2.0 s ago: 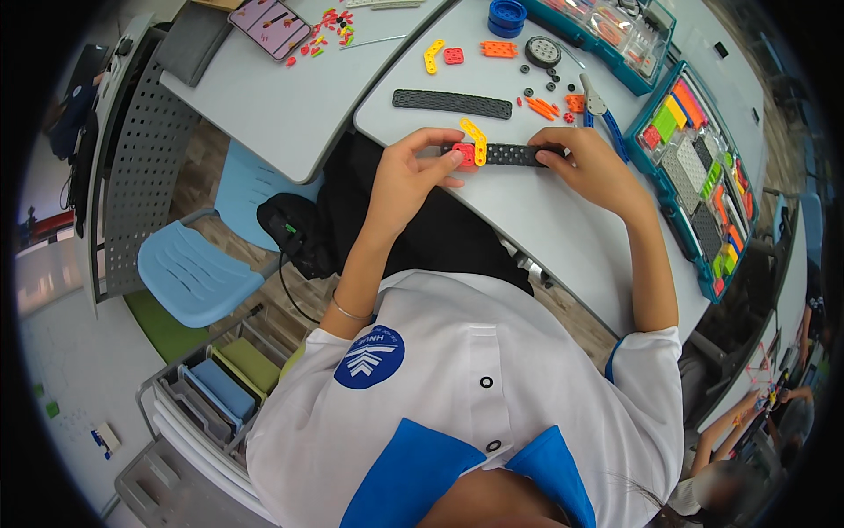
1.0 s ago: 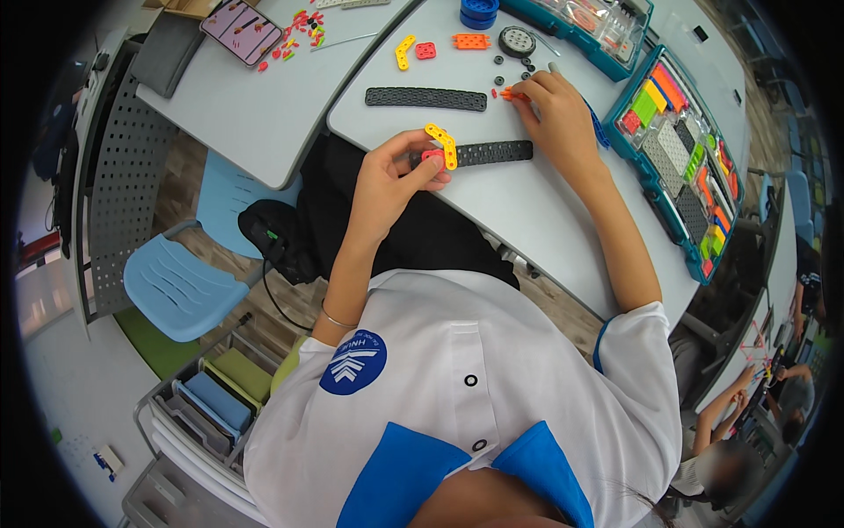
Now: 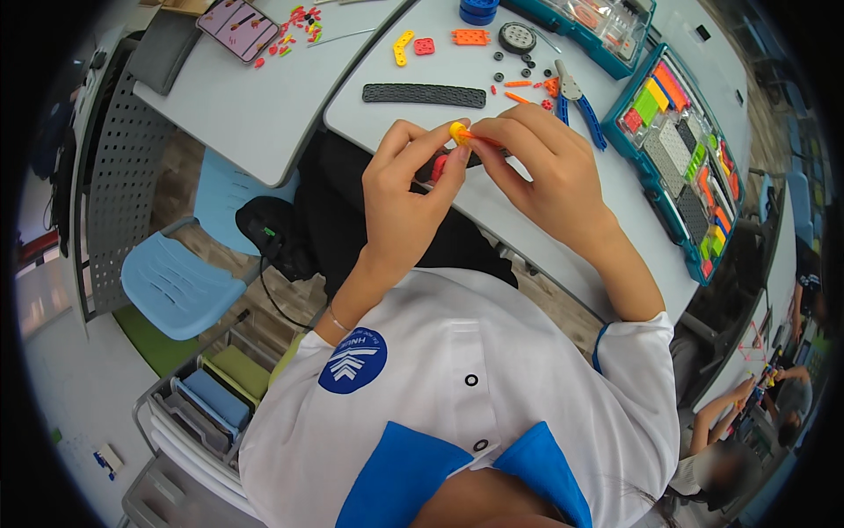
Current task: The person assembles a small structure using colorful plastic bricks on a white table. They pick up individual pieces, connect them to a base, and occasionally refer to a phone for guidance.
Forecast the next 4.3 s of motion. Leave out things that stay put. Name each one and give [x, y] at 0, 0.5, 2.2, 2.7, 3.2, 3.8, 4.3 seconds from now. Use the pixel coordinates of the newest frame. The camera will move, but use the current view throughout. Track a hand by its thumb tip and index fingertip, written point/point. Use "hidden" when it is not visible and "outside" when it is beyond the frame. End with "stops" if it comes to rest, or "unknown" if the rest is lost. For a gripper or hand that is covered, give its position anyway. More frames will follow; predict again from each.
black perforated strip with yellow and red pieces: [472, 156] hidden [489, 147] [486, 144] [486, 147] [488, 148] [495, 148]
orange peg: [473, 136] [474, 140] [452, 117] [468, 121] [474, 121] [472, 122] [456, 115]
orange peg: [517, 98] [517, 98] [481, 131] hidden hidden hidden hidden
right hand: [479, 146]/[484, 132] [493, 168]/[491, 143] [500, 141]/[494, 124] [501, 150]/[497, 131] [503, 154]/[494, 130] [502, 154]/[493, 131] [497, 141]/[495, 122]

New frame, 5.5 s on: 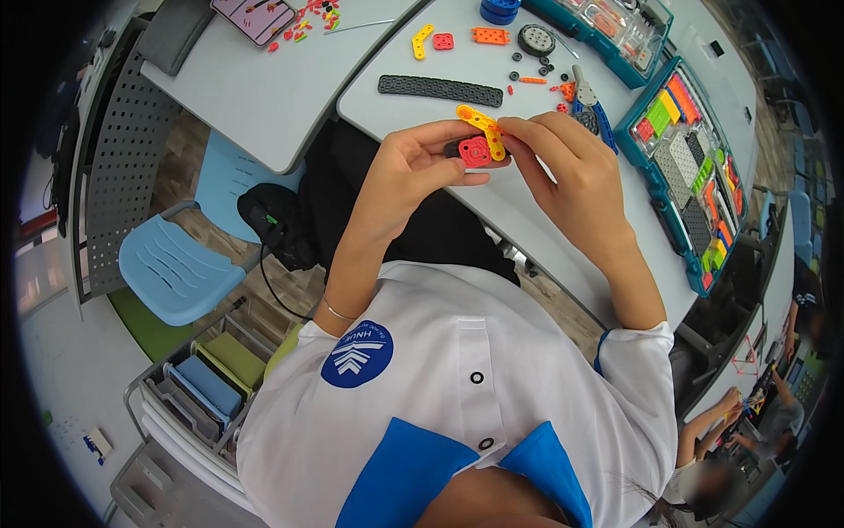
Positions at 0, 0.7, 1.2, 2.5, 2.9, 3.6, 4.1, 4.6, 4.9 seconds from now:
black perforated strip with yellow and red pieces: [508, 149] [515, 112] [458, 72] [509, 94] [508, 92] [516, 108] [517, 123] [508, 135] [510, 130]
orange peg: [468, 114] [488, 121] [404, 75] [471, 95] [478, 96] [477, 95] [485, 106] [480, 109] [451, 96]
orange peg: hidden [500, 131] [438, 107] hidden hidden [494, 135] hidden hidden hidden
orange peg: [533, 81] [533, 81] [533, 81] [478, 133] [481, 130] [480, 132] [484, 142] [480, 137] hidden
left hand: [464, 161]/[483, 128] [476, 162]/[481, 124] [413, 113]/[415, 81] [470, 135]/[471, 101] [472, 137]/[472, 99] [472, 138]/[481, 105] [485, 147]/[488, 119] [482, 146]/[487, 122] [449, 124]/[466, 109]
right hand: [513, 146]/[512, 127] [507, 173]/[509, 162] [544, 87]/[547, 74] [494, 138]/[497, 125] [497, 142]/[495, 123] [500, 149]/[503, 134] [496, 157]/[501, 147] [498, 171]/[504, 148] [543, 153]/[549, 119]

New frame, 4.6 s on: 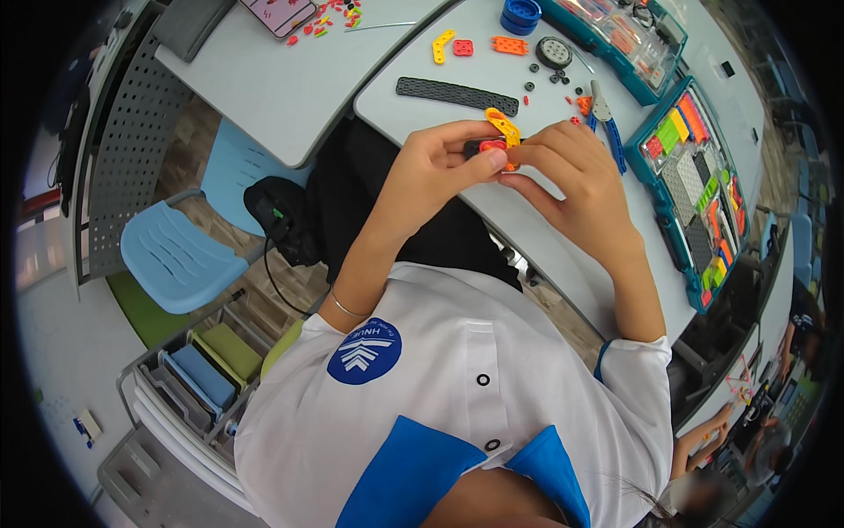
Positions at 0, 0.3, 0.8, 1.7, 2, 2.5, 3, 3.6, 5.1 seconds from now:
black perforated strip with yellow and red pieces: [524, 145] [525, 140] [470, 150] [471, 144] [471, 143] [475, 128] [495, 130] [495, 128] [509, 127]
orange peg: [497, 117] [470, 102] [432, 117] [430, 110] [431, 110] [445, 87] [447, 97] [447, 99] [469, 91]
orange perforated plate: [510, 45] [510, 45] [510, 45] [510, 45] [510, 45] [510, 45] [510, 45] [511, 44] [467, 121]
left hand: [498, 154]/[503, 131] [467, 130]/[483, 117] [300, 46]/[298, 24] [257, 31]/[275, 1] [254, 36]/outside [383, 92]/[399, 89] [431, 124]/[444, 121] [427, 125]/[444, 116] [465, 154]/[463, 112]
right hand: [512, 180]/[519, 158] [556, 165]/[564, 132] [499, 167]/[507, 144] [495, 163]/[503, 140] [497, 162]/[504, 139] [502, 154]/[512, 128] [573, 98]/[579, 86] [528, 59]/[529, 43] [485, 140]/[472, 106]

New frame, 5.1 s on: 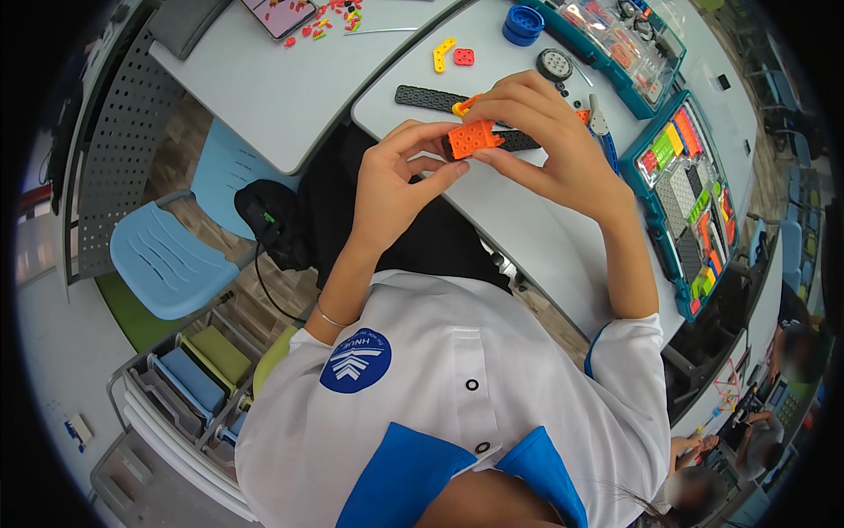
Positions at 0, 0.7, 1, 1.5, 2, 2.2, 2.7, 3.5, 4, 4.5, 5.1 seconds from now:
black perforated strip with yellow and red pieces: [509, 140] [517, 146] [509, 149] [509, 146] [512, 145] [523, 143] [517, 121] [484, 146] stops
orange peg: [470, 103] [485, 106] [487, 103] [492, 100] [498, 92] [512, 95] [472, 69] [452, 99] [447, 105] [446, 107] [445, 116]
orange perforated plate: [472, 139] [487, 149] [489, 149] [489, 150] [490, 151] [508, 146] [442, 110] [426, 128] [421, 136] [421, 138] [424, 144]
left hand: [463, 166]/[463, 124] [463, 171]/[468, 134] [456, 170]/[470, 123] [460, 165]/[475, 126] [475, 167]/[480, 120] [477, 161]/[481, 116] [458, 129]/[455, 91] [258, 20]/outside [250, 26]/outside [253, 25]/outside [455, 196]/[453, 97]
right hand: [486, 154]/[474, 120] [495, 165]/[489, 127] [492, 167]/[476, 130] [504, 161]/[485, 132] [499, 165]/[492, 136] [507, 173]/[494, 119] [570, 146]/[567, 101] [525, 150]/[508, 146] [522, 153]/[505, 149] [522, 154]/[504, 148] [519, 162]/[510, 148]

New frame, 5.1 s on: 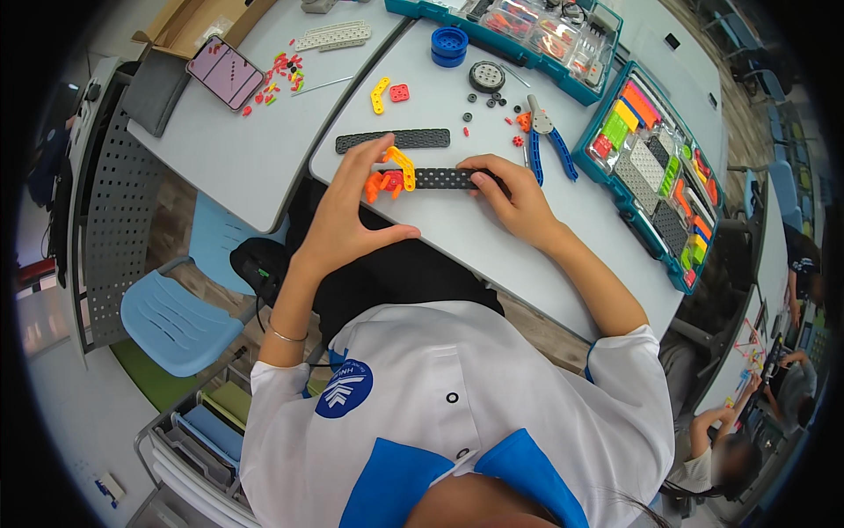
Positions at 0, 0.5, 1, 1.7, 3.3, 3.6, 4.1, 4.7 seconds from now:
black perforated strip with yellow and red pieces: [434, 178] [449, 181] [454, 192] [454, 192] [452, 184] [454, 178] stops
orange peg: [386, 156] [409, 166] [408, 201] [408, 201] [421, 160] [422, 158] [418, 160] [419, 199]
orange peg: [394, 189] [403, 188] [400, 204] [400, 204] hidden hidden [408, 179] [410, 202]
orange perforated plate: [372, 186] [389, 193] [385, 209] [385, 209] [399, 187] [398, 174] [398, 177] [399, 200]
short metal axle: [516, 75] [518, 77] [521, 68] [420, 162] [398, 232] [401, 208] [380, 219] [378, 190]
left hand: [414, 226]/[391, 136] [413, 199]/[406, 148] [424, 204]/[398, 145] [395, 177]/[395, 165] [388, 226]/[382, 227] [391, 201]/[386, 203] [365, 211]/[365, 213] [364, 192]/[364, 182]
right hand: [471, 180]/[461, 168] [528, 86]/[534, 82] [534, 73]/[537, 70] [475, 130]/[477, 125] [459, 187]/[451, 173] [459, 182]/[452, 167] [459, 181]/[451, 166] [472, 150]/[470, 134]

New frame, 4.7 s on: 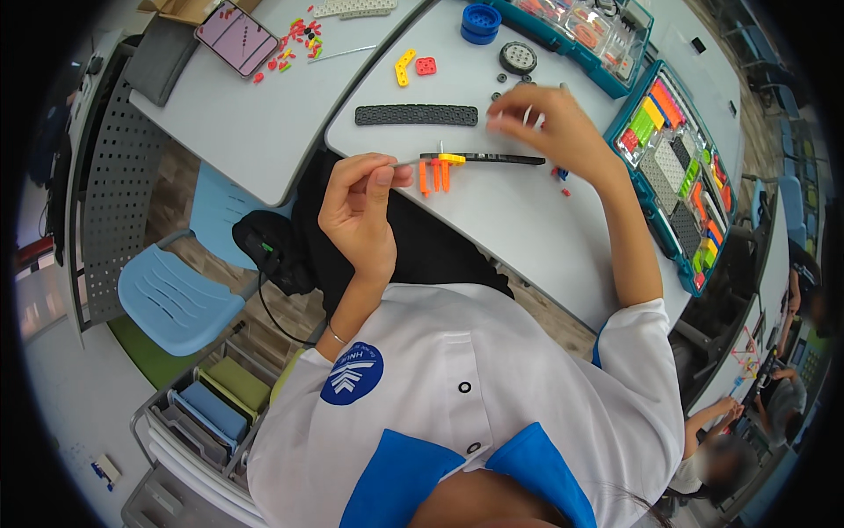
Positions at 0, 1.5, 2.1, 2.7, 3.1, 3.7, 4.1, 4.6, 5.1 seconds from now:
short metal axle: [402, 165] [454, 146] [454, 156] [433, 177] [427, 160] [433, 159] [455, 160] [465, 169] [466, 182]
small dark gray ring: [496, 96] [434, 163] [440, 175] [435, 198] [430, 182] [434, 182] [438, 177] [446, 188] [440, 197]
small red connector: [547, 127] [547, 127] [547, 127] [547, 127] [547, 127] [543, 123] [490, 134] [484, 151] [491, 174]
left hand: [386, 166]/[386, 156] [430, 174]/[421, 167] [443, 188]/[429, 175] [451, 211]/[434, 154] [441, 193]/[432, 144] [442, 196]/[437, 149] [438, 187]/[440, 156] [442, 191]/[446, 177] [435, 200]/[444, 186]
right hand: [499, 131]/[497, 114] [446, 169]/[438, 168] [450, 183]/[448, 186] [461, 198]/[455, 196] [554, 133]/[557, 117] [549, 124]/[553, 117] [498, 143]/[488, 130] [493, 162]/[485, 147] [501, 181]/[494, 164]

